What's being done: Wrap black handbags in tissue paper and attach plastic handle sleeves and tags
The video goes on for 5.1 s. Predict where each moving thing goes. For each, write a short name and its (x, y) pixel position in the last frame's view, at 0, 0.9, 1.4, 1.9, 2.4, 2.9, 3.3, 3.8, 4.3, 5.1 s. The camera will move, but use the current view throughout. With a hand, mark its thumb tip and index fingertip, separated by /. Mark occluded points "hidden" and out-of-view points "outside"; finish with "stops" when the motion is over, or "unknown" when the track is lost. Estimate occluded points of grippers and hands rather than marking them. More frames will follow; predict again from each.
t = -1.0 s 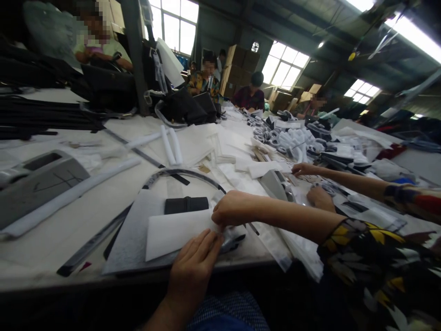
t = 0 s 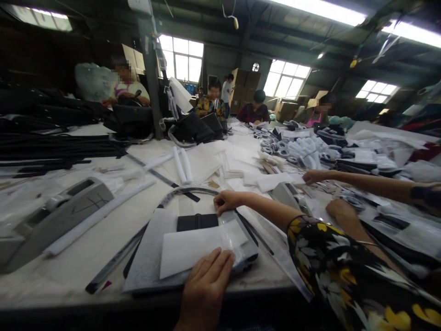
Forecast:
black handbag with white wrapping: (193, 248) (195, 248) (202, 246) (194, 238) (188, 221) (189, 219) (186, 215) (190, 208) (227, 224) (215, 247)
white tissue paper strip: hidden hidden hidden hidden (256, 226) (255, 223) (228, 278) (193, 250) (179, 215) (181, 233)
left hand: (227, 271)/(235, 258) (167, 281)/(185, 256) (164, 280)/(182, 259) (166, 279)/(167, 252) (159, 260)/(158, 239) (162, 256)/(158, 234) (161, 252)/(153, 229) (163, 246)/(158, 224) (193, 255)/(204, 241) (192, 287)/(211, 273)
right hand: (218, 217)/(220, 211) (216, 235)/(209, 219) (220, 304)/(223, 251) outside/(213, 248) (263, 241)/(257, 236) (255, 229)/(253, 228) (224, 268)/(221, 259) (184, 239)/(185, 217) outside/(183, 298) (211, 237)/(201, 231)

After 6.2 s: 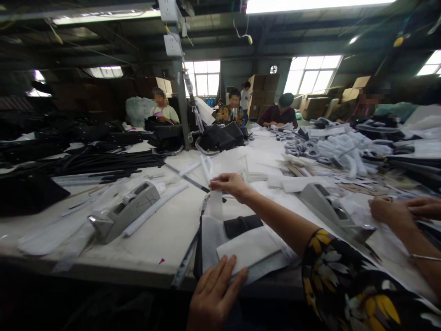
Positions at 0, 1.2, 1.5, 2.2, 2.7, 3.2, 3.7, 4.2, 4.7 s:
black handbag with white wrapping: (243, 246) (250, 245) (244, 246) (245, 241) (251, 243) stops
white tissue paper strip: (215, 206) (227, 263) (226, 254) (226, 254) (230, 273) (239, 316) (238, 314) (237, 304) (237, 313)
left hand: (229, 285)/(246, 271) (220, 283)/(226, 272) (221, 283)/(234, 271) (225, 282)/(235, 269) (229, 283)/(236, 268) (228, 281)/(238, 266) (227, 281)/(237, 265) (228, 301)/(235, 266) (225, 279)/(236, 267)
right hand: (209, 184)/(211, 185) (240, 294)/(225, 278) (235, 237)/(230, 238) (243, 274)/(232, 260) (237, 306)/(231, 307) outside outside (257, 330)/outside outside

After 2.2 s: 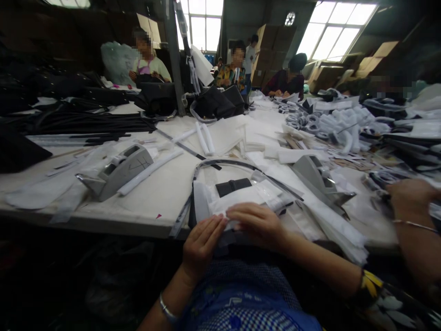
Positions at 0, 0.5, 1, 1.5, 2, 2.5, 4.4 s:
white tissue paper strip: (219, 211) (221, 227) (226, 256) (226, 253) (227, 247) (226, 253) (216, 205)
left hand: (216, 234)/(226, 224) (220, 235)/(228, 223) (220, 233)/(230, 222) (218, 233)/(228, 221) (218, 247)/(227, 222) (217, 232)/(228, 223) (216, 240)/(224, 224)
right hand: (234, 227)/(225, 216) (225, 251)/(220, 252) (241, 294)/(230, 290) (240, 269)/(229, 271) stops

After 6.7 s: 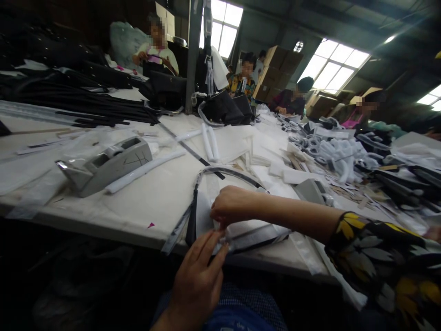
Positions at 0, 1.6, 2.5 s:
black handbag with white wrapping: (238, 228) (234, 225) (234, 217)
white tissue paper strip: (222, 232) (218, 220) (214, 221)
left hand: (213, 262)/(230, 245) (209, 259)/(229, 244) (202, 205)/(188, 187)
right hand: (220, 226)/(222, 222) (208, 196)/(210, 199) (278, 212)/(280, 196)

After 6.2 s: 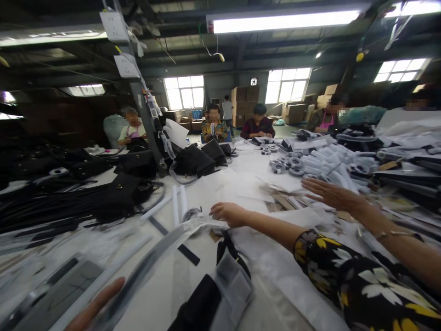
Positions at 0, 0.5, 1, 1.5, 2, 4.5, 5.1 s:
coiled strap in white sleeve: (193, 217) (203, 248) outside outside outside (158, 297) (190, 305)
brown cardboard strip: hidden hidden hidden hidden hidden (248, 243) outside

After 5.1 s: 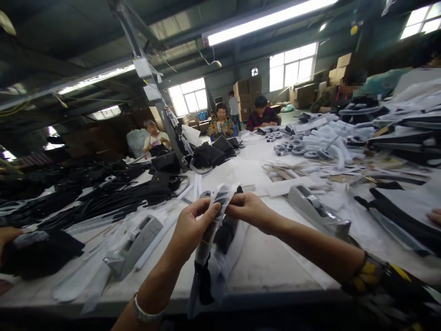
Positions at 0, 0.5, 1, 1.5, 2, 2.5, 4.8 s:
black handbag with white wrapping: (220, 248) (219, 244) (224, 248) (228, 246) (230, 244) (240, 237) (231, 235)
coiled strap in white sleeve: (220, 200) (225, 199) (229, 202) (229, 200) (229, 202) (225, 199) (219, 201)
brown cardboard strip: (229, 204) (231, 209) (233, 215) (221, 213) (219, 210) (218, 211) (215, 213)
left hand: (219, 204)/(222, 204) (222, 208)/(219, 197) (224, 210)/(213, 195) (224, 210)/(218, 202) (220, 215)/(220, 210) (216, 225)/(215, 200) (219, 213)/(209, 202)

